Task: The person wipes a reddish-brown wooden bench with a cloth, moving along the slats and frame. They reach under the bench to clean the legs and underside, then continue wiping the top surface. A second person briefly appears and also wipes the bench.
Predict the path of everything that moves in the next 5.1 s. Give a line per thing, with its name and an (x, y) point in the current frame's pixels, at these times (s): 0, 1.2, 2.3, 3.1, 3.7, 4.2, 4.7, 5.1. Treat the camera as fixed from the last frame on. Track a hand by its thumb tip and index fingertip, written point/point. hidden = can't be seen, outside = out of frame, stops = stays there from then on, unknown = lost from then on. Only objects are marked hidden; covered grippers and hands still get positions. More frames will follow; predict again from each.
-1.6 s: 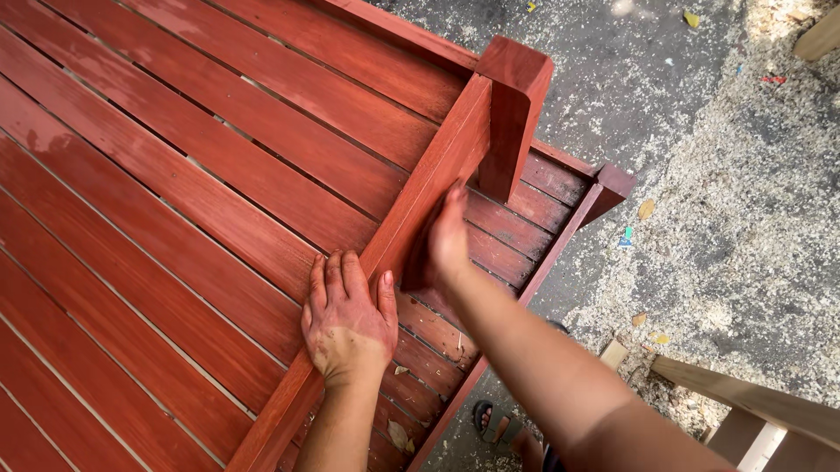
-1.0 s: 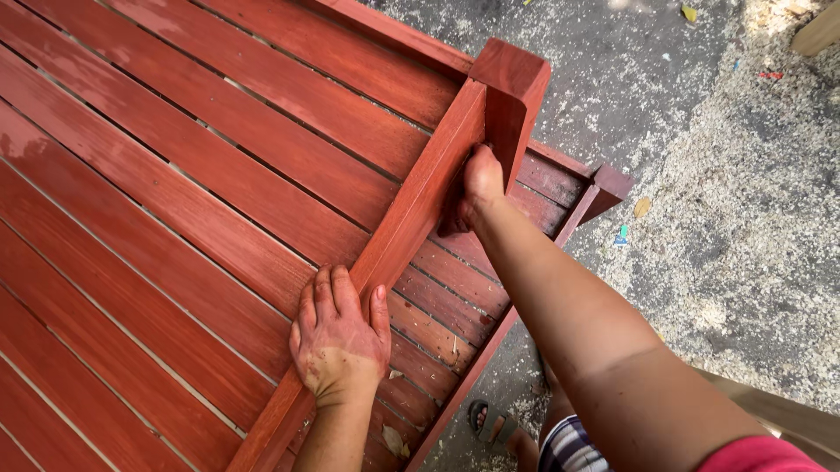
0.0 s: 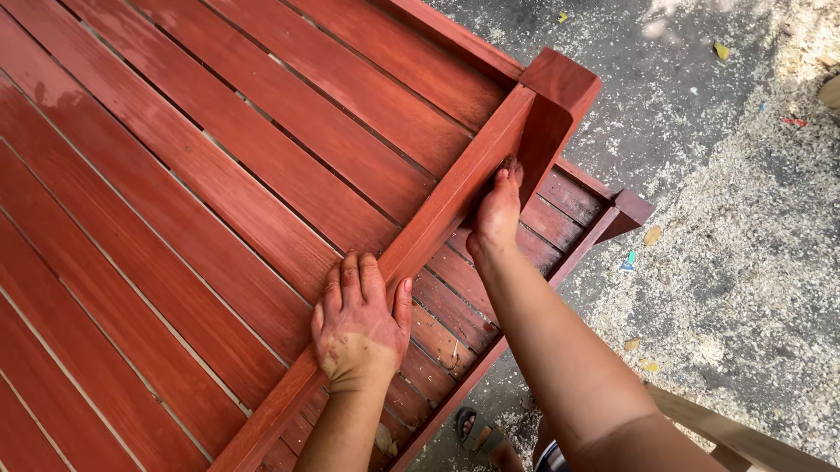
reddish-brown stained cloth: (487, 193) (477, 199) (451, 241) (478, 206) (353, 366) (397, 316) (502, 212) (503, 212)
left hand: (405, 281)/(363, 253) (420, 263)/(376, 230) (414, 277)/(369, 246) (268, 394)/(277, 321) (321, 400)/(343, 385) (366, 335)/(385, 298) (460, 209)/(484, 189) (458, 201)/(476, 182)
right hand: (506, 169)/(504, 147) (505, 154)/(506, 132) (465, 215)/(490, 192) (509, 162)/(472, 170) (400, 311)/(348, 321) (461, 263)/(392, 282) (533, 188)/(512, 190) (531, 215)/(515, 206)

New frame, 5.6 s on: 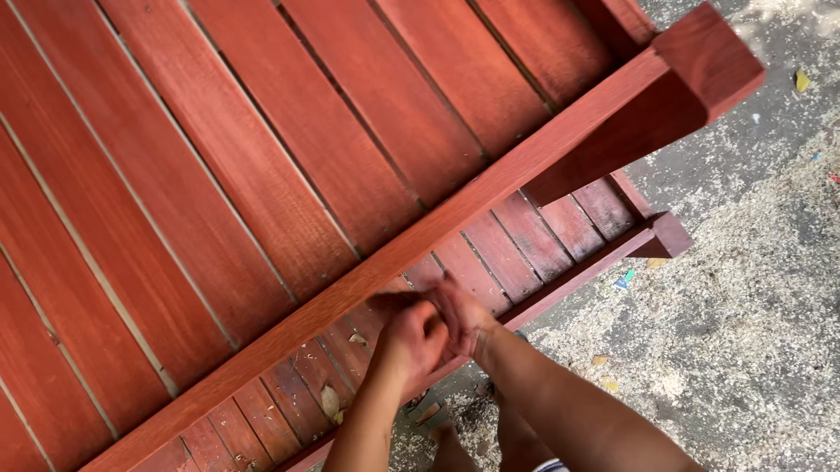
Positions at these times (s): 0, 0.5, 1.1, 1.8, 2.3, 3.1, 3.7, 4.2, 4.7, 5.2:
reddish-brown stained cloth: (440, 312) (406, 334) (518, 219) hidden hidden (507, 207) (517, 200) (528, 193) (464, 312) (339, 262)
left hand: (442, 326)/(435, 321) (373, 324)/(414, 293) (514, 178)/(532, 193) (517, 194)/(496, 183) (460, 190)/(460, 164) (463, 150)/(465, 136) (462, 150)/(471, 138) (446, 124)/(464, 115) (454, 278)/(476, 272) (363, 302)/(353, 264)
right hand: (426, 279)/(401, 283) (409, 310)/(402, 309) (591, 241)/(582, 229) (624, 249)/(614, 240) (614, 244)/(606, 238) (604, 252)/(588, 242) (598, 249)/(583, 240) (594, 251)/(577, 242) (592, 219)/(583, 209) (595, 191)/(589, 180)

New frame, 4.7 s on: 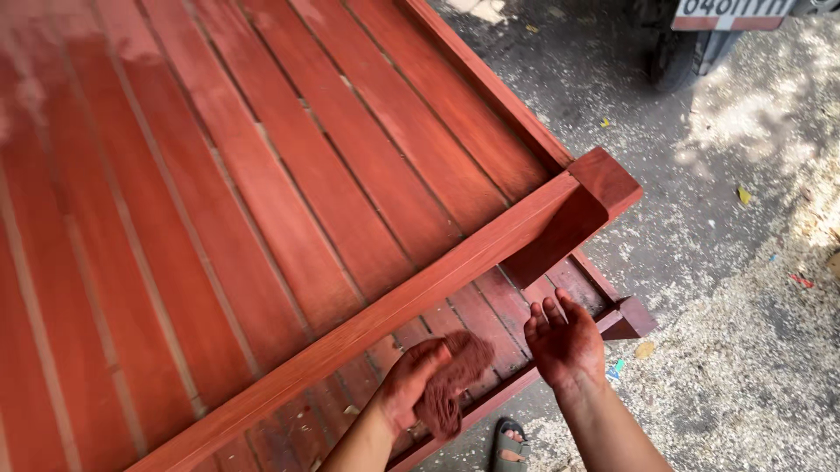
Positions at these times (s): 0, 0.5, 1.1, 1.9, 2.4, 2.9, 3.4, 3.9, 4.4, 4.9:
reddish-brown stained cloth: (451, 379) (348, 317) (533, 193) (424, 286) (300, 377) outside outside outside outside outside
left hand: (443, 345)/(463, 343) (363, 353)/(359, 319) (580, 139)/(580, 126) (453, 251)/(458, 245) (317, 357)/(328, 336) (123, 446)/(144, 448) outside outside outside outside
right hand: (564, 300)/(557, 291) (557, 272)/(552, 264) (612, 240)/(598, 231) (505, 166)/(492, 165) (327, 213)/(313, 215) (203, 278)/(192, 283) (150, 325)/(132, 337) (150, 332)/(144, 343) (169, 322)/(161, 337) (178, 310)/(169, 323)

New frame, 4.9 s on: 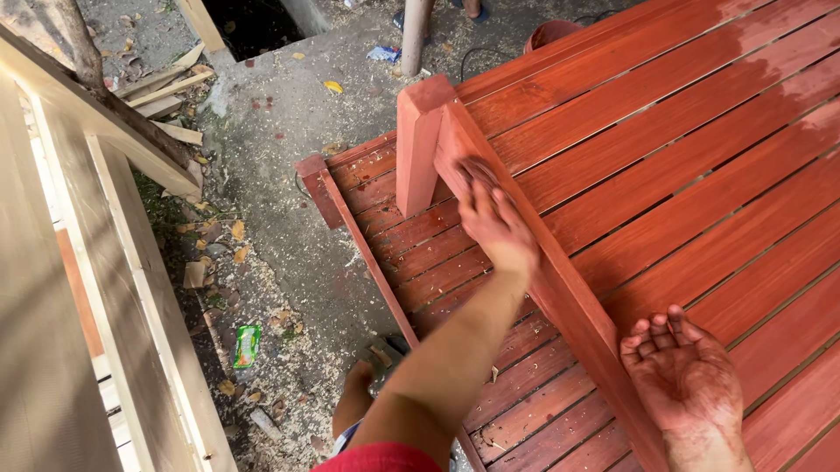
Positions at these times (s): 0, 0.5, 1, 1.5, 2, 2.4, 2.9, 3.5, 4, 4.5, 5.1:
reddish-brown stained cloth: (480, 178) (489, 195) (438, 129) (452, 173) (481, 214) (449, 187) (566, 339) (542, 311) (515, 280) (450, 198) (442, 180)
left hand: (496, 192)/(474, 176) (499, 208)/(484, 188) (451, 140)/(443, 124) (461, 173)/(446, 170) (487, 225)/(481, 204) (453, 187)/(439, 183) (530, 300)/(543, 295) (499, 272)/(526, 258) (479, 240)/(489, 238) (432, 182)/(434, 176) (442, 176)/(444, 174)
right hand: (684, 322)/(673, 315) (609, 267)/(621, 250) (621, 278)/(630, 258) (614, 268)/(623, 250) (605, 263)/(613, 244) (630, 277)/(637, 259) (650, 298)/(661, 281) (679, 335)/(689, 317) (642, 280)/(651, 261) (612, 241)/(618, 223) (610, 244)/(616, 224)

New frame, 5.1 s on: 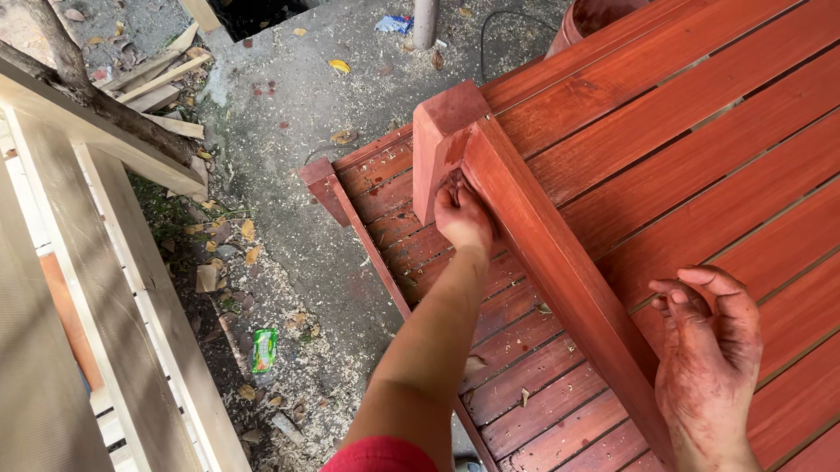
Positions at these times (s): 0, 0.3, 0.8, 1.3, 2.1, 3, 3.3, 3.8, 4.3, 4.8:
reddish-brown stained cloth: (461, 187) (512, 248) (497, 228) (495, 224) (465, 164) (523, 265) (472, 143) (462, 225) (485, 223) (606, 368)
left hand: (460, 183)/(463, 180) (519, 255)/(512, 247) (495, 222)/(493, 221) (488, 209)/(483, 214) (473, 154)/(471, 157) (519, 255)/(518, 246) (479, 152)/(475, 136) (447, 199)/(444, 190) (496, 226)/(482, 205) (623, 405)/(629, 375)
right hand: (679, 299)/(688, 275) (670, 305)/(677, 281) (680, 313)/(689, 289) (670, 307)/(681, 283) (671, 304)/(678, 286) (666, 310)/(674, 288) (667, 309)/(675, 286) (675, 320)/(683, 297) (711, 357)/(725, 337) (757, 438)/(767, 424)

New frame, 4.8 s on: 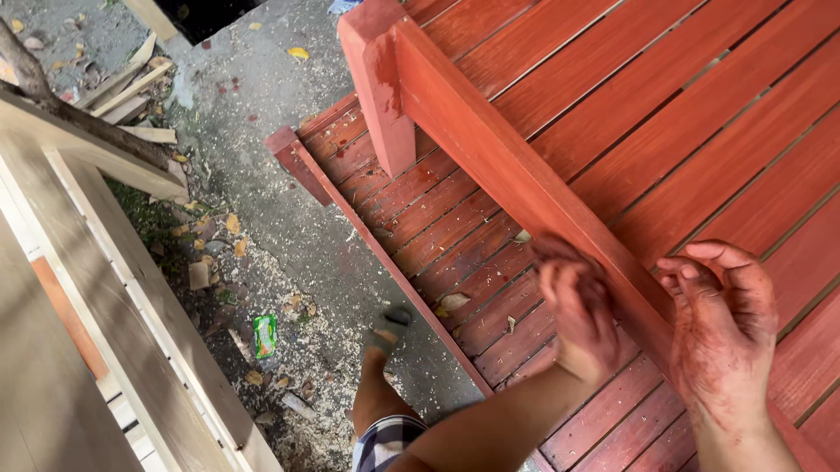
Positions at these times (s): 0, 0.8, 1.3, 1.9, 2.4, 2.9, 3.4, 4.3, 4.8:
reddish-brown stained cloth: (564, 257) (472, 159) (736, 451) outside (541, 273) (419, 132) (457, 269) (422, 221) (403, 192)
left hand: (585, 288)/(585, 257) (498, 177)/(473, 136) outside outside (505, 284)/(532, 295) (393, 167)/(418, 175) (443, 281)/(457, 276) (384, 206)/(398, 203) (383, 141)/(393, 152)
right hand: (692, 272)/(697, 256) (553, 337)/(549, 327) outside outside (612, 350)/(599, 339) (524, 284)/(525, 268) (447, 269)/(452, 248) (419, 221)/(434, 214) (402, 203)/(415, 179)

